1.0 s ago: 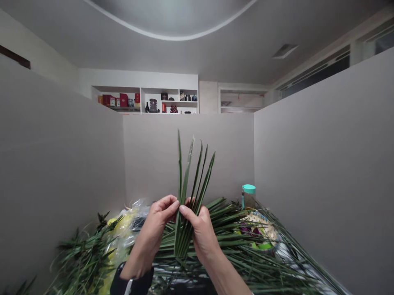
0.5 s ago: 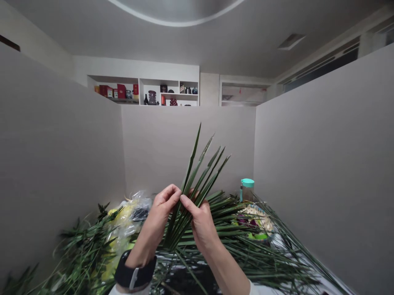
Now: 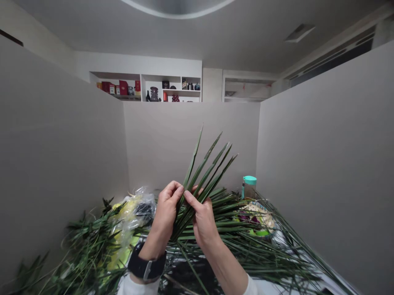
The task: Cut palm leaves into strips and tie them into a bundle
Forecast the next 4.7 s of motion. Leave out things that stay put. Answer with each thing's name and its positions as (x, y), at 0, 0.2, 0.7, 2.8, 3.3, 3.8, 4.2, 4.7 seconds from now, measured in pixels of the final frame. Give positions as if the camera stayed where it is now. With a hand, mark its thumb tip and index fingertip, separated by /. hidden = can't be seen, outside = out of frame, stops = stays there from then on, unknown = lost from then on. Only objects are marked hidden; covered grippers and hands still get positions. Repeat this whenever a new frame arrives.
fan-shaped green palm frond: (194, 190) (196, 189) (199, 188) (192, 201) (206, 249) stops
pair of green palm leaves: hidden hidden hidden (218, 160) (212, 171) (174, 180) (165, 170) (205, 170)
left hand: (186, 186)/(180, 194) (186, 186)/(181, 194) (191, 186)/(186, 194) (186, 188)/(185, 189) (196, 198)/(192, 202) (180, 184)/(173, 187) (173, 182)/(168, 184) (198, 198)/(192, 208)
right hand: (185, 191)/(187, 189) (187, 191)/(189, 187) (191, 188)/(193, 187) (205, 177)/(199, 187) (203, 177)/(193, 186) (177, 202)/(168, 200) (189, 189)/(186, 185) (194, 186)/(196, 190)

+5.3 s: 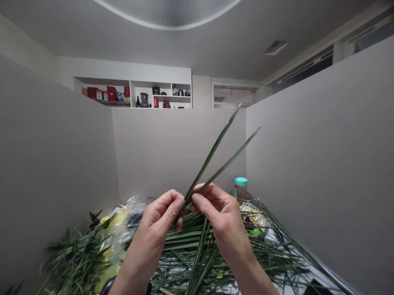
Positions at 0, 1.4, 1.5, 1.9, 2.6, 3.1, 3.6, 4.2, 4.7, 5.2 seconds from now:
fan-shaped green palm frond: (203, 250) (203, 250) (219, 237) (170, 192) (163, 188) (162, 196) (191, 239) (217, 276) stops
pair of green palm leaves: hidden hidden hidden hidden hidden (192, 180) (218, 172) (201, 173) stops
left hand: (186, 196)/(184, 215) (206, 233)/(205, 228) (204, 226)/(203, 223) (171, 191)/(169, 195) (179, 190)/(177, 194) (171, 186)/(169, 198) unknown
right hand: (192, 195)/(190, 196) (215, 186)/(217, 188) (214, 186)/(216, 188) (199, 190)/(199, 201) (181, 204)/(183, 207) (181, 199)/(183, 212) (211, 181)/(211, 183) (190, 191)/(198, 202) (196, 193)/(201, 211) (199, 193)/(201, 213)

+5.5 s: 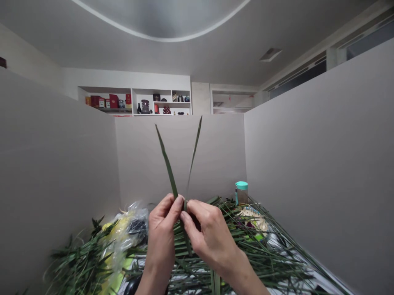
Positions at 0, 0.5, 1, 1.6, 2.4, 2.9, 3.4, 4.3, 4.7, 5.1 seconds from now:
pair of green palm leaves: (181, 188) (260, 174) (178, 188) (175, 191) (204, 193) (205, 194) (205, 195) (209, 198) (220, 196) (224, 188)
left hand: (185, 197)/(182, 207) (162, 193)/(160, 204) (182, 195)/(186, 195) (184, 198)/(185, 202) (202, 208)/(203, 241) (204, 206)/(203, 212) (201, 206)/(198, 212) (208, 207)/(207, 223) (212, 213)/(208, 229) (212, 210)/(207, 222)
right hand: (185, 213)/(186, 226) (226, 202)/(225, 227) (182, 213)/(182, 218) (185, 217)/(178, 216) (198, 200)/(195, 202) (202, 194)/(202, 207) (207, 198)/(214, 203) (209, 187)/(219, 180) (223, 179)/(223, 192) (236, 162)/(237, 172)

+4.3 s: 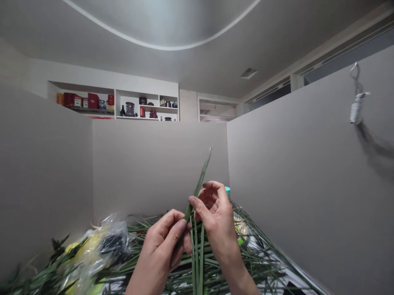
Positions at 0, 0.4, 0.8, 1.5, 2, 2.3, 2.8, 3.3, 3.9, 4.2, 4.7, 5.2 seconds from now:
pair of green palm leaves: (191, 206) (202, 204) (206, 196) (241, 231) outside outside hidden hidden hidden hidden hidden hidden
left hand: (190, 216)/(189, 233) (194, 222)/(189, 239) (194, 218)/(189, 232) (215, 263)/(210, 281) unknown
right hand: (191, 195)/(201, 188) (204, 187)/(204, 200) (218, 169)/(218, 179) (249, 209)/(249, 217) outside outside unknown

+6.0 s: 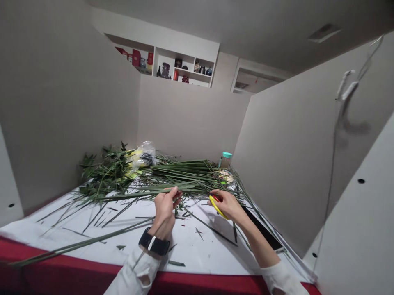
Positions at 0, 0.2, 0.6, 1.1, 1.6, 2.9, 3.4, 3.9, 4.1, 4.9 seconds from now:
pair of green palm leaves: (148, 195) (142, 189) (144, 197) (135, 215) (134, 223) hidden (185, 279) (177, 277) (171, 284) (153, 256)
red and yellow scissors: (215, 203) (220, 199) (208, 239) (198, 263) hidden (217, 221) (225, 227) stops
left hand: (175, 183)/(177, 183) (171, 176)/(171, 176) (179, 187)/(174, 192) (178, 204)/(172, 210) (186, 216)/(181, 225) unknown
right hand: (208, 195)/(209, 192) (216, 190)/(217, 186) (194, 248)/(199, 225) outside/(191, 247) unknown

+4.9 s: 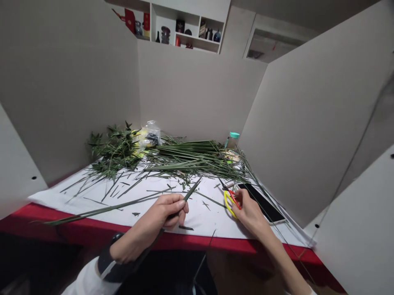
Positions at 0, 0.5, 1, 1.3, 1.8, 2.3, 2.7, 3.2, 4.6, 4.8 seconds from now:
pair of green palm leaves: (165, 221) (168, 211) (183, 206) (186, 200) (180, 219) (185, 233) (188, 227) (183, 232) stops
red and yellow scissors: (229, 199) (219, 222) (212, 221) (216, 213) (230, 193) stops
left hand: (190, 201)/(186, 213) (190, 190)/(191, 199) (198, 197)/(196, 207) (203, 190)/(200, 200) (196, 182)/(195, 189) (190, 182)/(192, 183) (194, 210)/(193, 208) (187, 212)/(183, 210) (189, 218)/(186, 220) (187, 218)/(184, 220)
right hand: (233, 202)/(233, 194) (211, 227)/(209, 211) (205, 230)/(202, 215) (205, 212)/(204, 210) (227, 194)/(222, 186) (183, 231)/(177, 235) (183, 221)/(180, 229) (183, 226)/(182, 233) (182, 232)/(183, 245) (184, 230)/(179, 242)

